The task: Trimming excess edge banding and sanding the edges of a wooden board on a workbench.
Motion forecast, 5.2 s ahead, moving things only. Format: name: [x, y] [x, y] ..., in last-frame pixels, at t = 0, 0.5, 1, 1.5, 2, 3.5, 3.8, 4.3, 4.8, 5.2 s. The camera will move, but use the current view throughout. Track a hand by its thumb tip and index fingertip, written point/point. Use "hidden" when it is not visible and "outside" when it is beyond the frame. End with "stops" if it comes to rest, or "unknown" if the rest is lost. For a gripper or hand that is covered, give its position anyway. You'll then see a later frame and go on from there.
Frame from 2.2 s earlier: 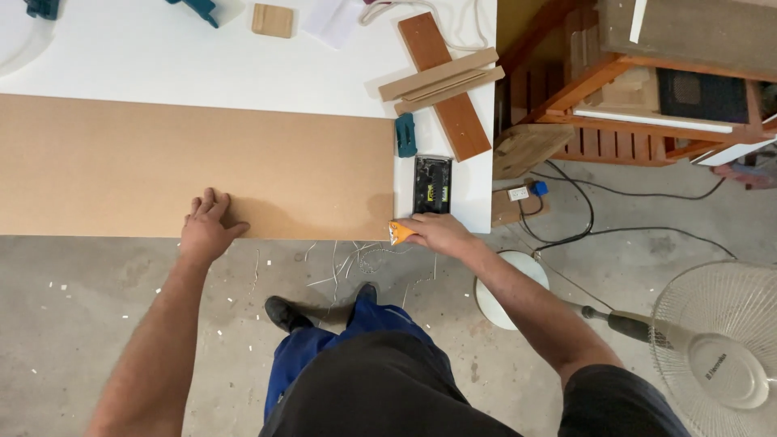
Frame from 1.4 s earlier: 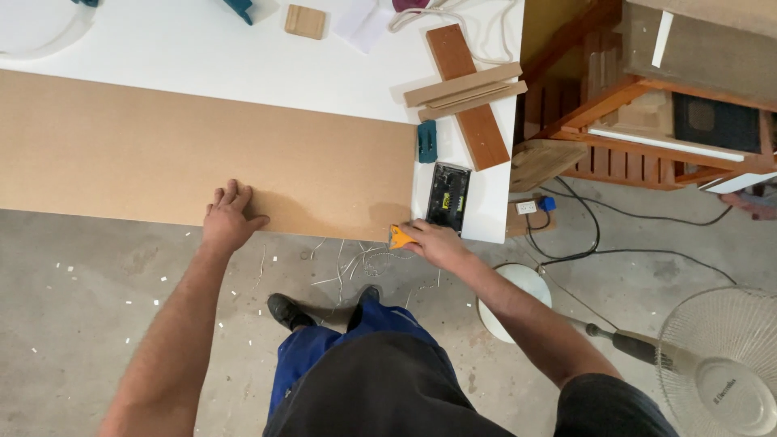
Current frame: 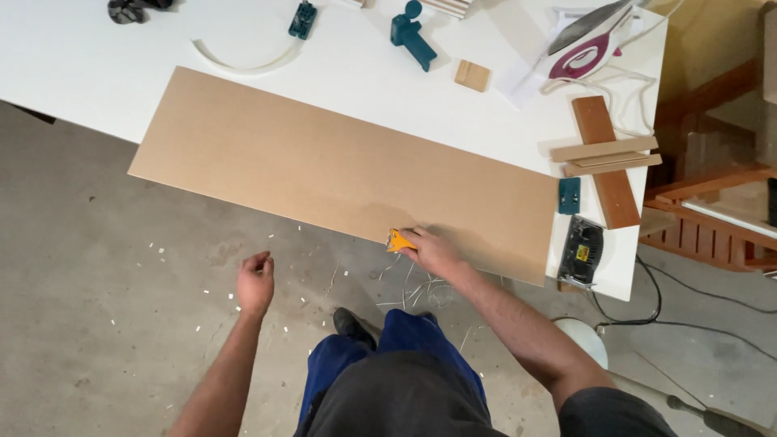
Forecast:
orange plastic scraper: [399, 242] [326, 223] [254, 202] [192, 188] [152, 175] [135, 173] [114, 184] [144, 176] [148, 188] [157, 171]
left hand: [269, 260]/[268, 255] [262, 250]/[269, 246] [217, 224]/[228, 219] [168, 208]/[178, 201] [137, 191]/[151, 183] [133, 184]/[148, 180] [127, 186]/[138, 188] [112, 182]/[127, 188] [116, 203]/[126, 175] [144, 170]/[168, 166]
right hand: [400, 250]/[398, 233] [324, 233]/[325, 213] [251, 210]/[254, 193] [188, 194]/[194, 179] [143, 181]/[157, 165] [126, 179]/[149, 166] [107, 194]/[118, 174] [136, 176]/[155, 167] [135, 191]/[158, 197] [227, 272]/[238, 276]

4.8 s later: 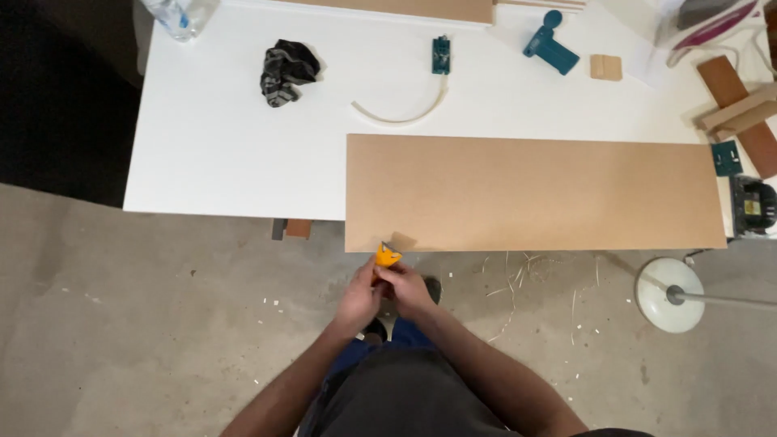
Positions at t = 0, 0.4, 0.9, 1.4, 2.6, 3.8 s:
orange plastic scraper: [386, 259] [379, 239] [493, 238] [611, 238] [682, 233] [674, 170]
left hand: [381, 282]/[373, 253] [370, 242]/[385, 232] [482, 238]/[494, 233] [604, 236]/[611, 232] [676, 233]/[681, 227] [671, 179]/[665, 167]
right hand: [373, 265]/[377, 263] [455, 312]/[455, 311] [544, 422]/[537, 429] [578, 433]/[567, 436] [693, 398]/[678, 399] [710, 374]/[695, 375]

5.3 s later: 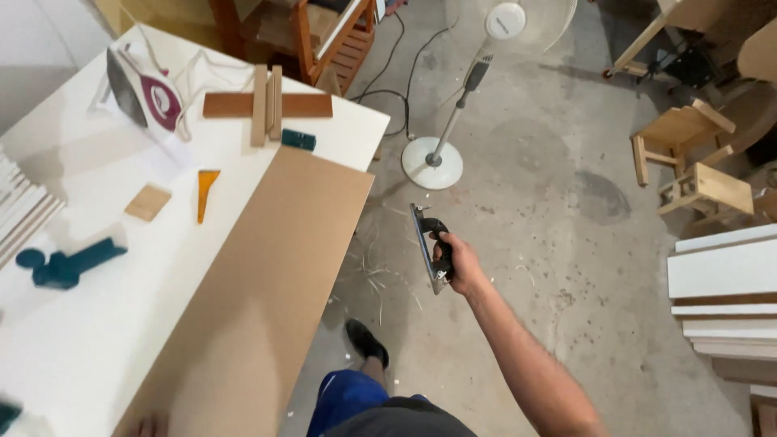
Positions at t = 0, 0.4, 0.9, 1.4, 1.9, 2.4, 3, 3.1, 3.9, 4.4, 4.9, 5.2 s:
black hand sander: [432, 249] outside outside outside outside outside outside outside outside outside outside [296, 378]
right hand: [441, 233]/[434, 242] [392, 427]/outside outside outside outside outside outside outside outside outside outside [292, 377]/[304, 374]

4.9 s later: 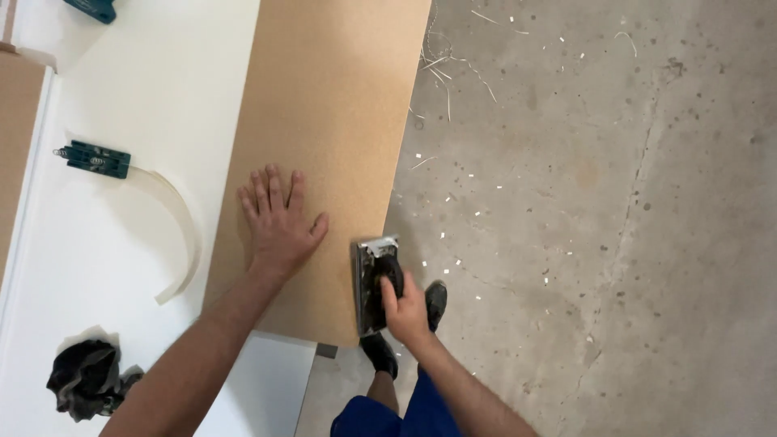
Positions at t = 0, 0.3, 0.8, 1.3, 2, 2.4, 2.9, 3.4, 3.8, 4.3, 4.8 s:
black hand sander: [378, 285] [414, 101] [413, 69] [422, 43] [406, 165] [420, 98] [390, 153] [394, 172] outside outside outside
left hand: [323, 216]/[298, 172] [320, 221]/[297, 176] [311, 217]/[298, 179] [311, 216]/[299, 181] outside outside outside outside outside [356, 3]/outside [353, 10]/outside
right hand: [390, 258]/[392, 258] [413, 93]/[423, 96] [401, 63]/[415, 70] [410, 36]/[422, 40] [417, 138]/[416, 149] [427, 73]/[432, 79] [385, 139]/[402, 142] [384, 158]/[400, 161] outside outside outside

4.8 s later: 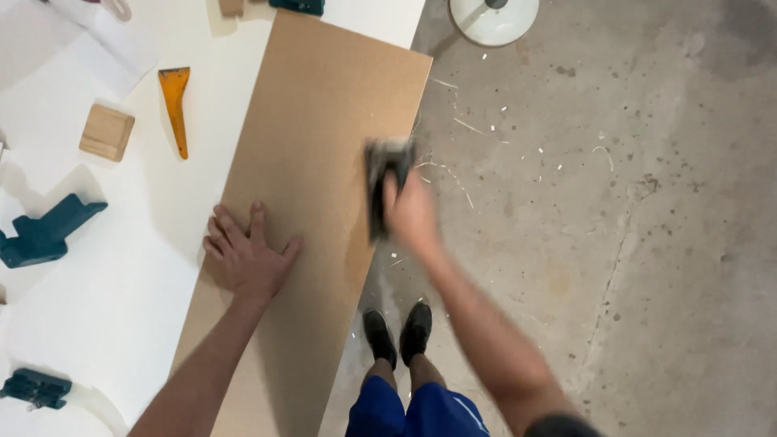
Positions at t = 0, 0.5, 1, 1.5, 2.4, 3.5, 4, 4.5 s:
black hand sander: [390, 189] [384, 224] [383, 210] [398, 199] [433, 88] [413, 126] [413, 129] [416, 117]
left hand: [299, 235]/[257, 203] [294, 232]/[259, 204] [295, 220]/[261, 201] [351, 72]/[295, 47] [350, 75]/[296, 51] [333, 71]/[297, 50] [347, 71]/[297, 49] [348, 65]/[297, 46]
right hand: [396, 170]/[402, 172] [379, 208]/[393, 211] [381, 195]/[395, 197] [409, 176]/[409, 192] [427, 81]/[434, 95] [415, 126]/[420, 138] [430, 114]/[425, 131] [429, 108]/[424, 126]

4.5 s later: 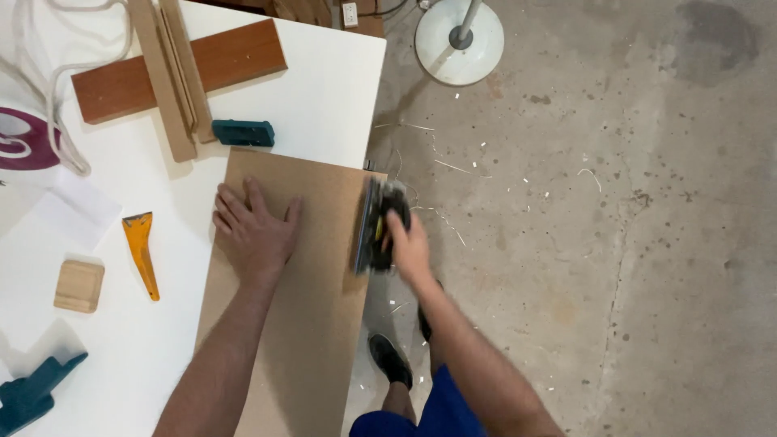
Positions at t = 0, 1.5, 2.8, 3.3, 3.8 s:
black hand sander: [380, 226] [392, 195] [376, 191] [361, 279] outside
left hand: [303, 198]/[252, 182] [301, 202]/[252, 184] [268, 236]/[248, 218] outside outside
right hand: [391, 218]/[390, 232] [395, 190]/[401, 201] [359, 189]/[377, 187] [345, 281]/[364, 263] outside

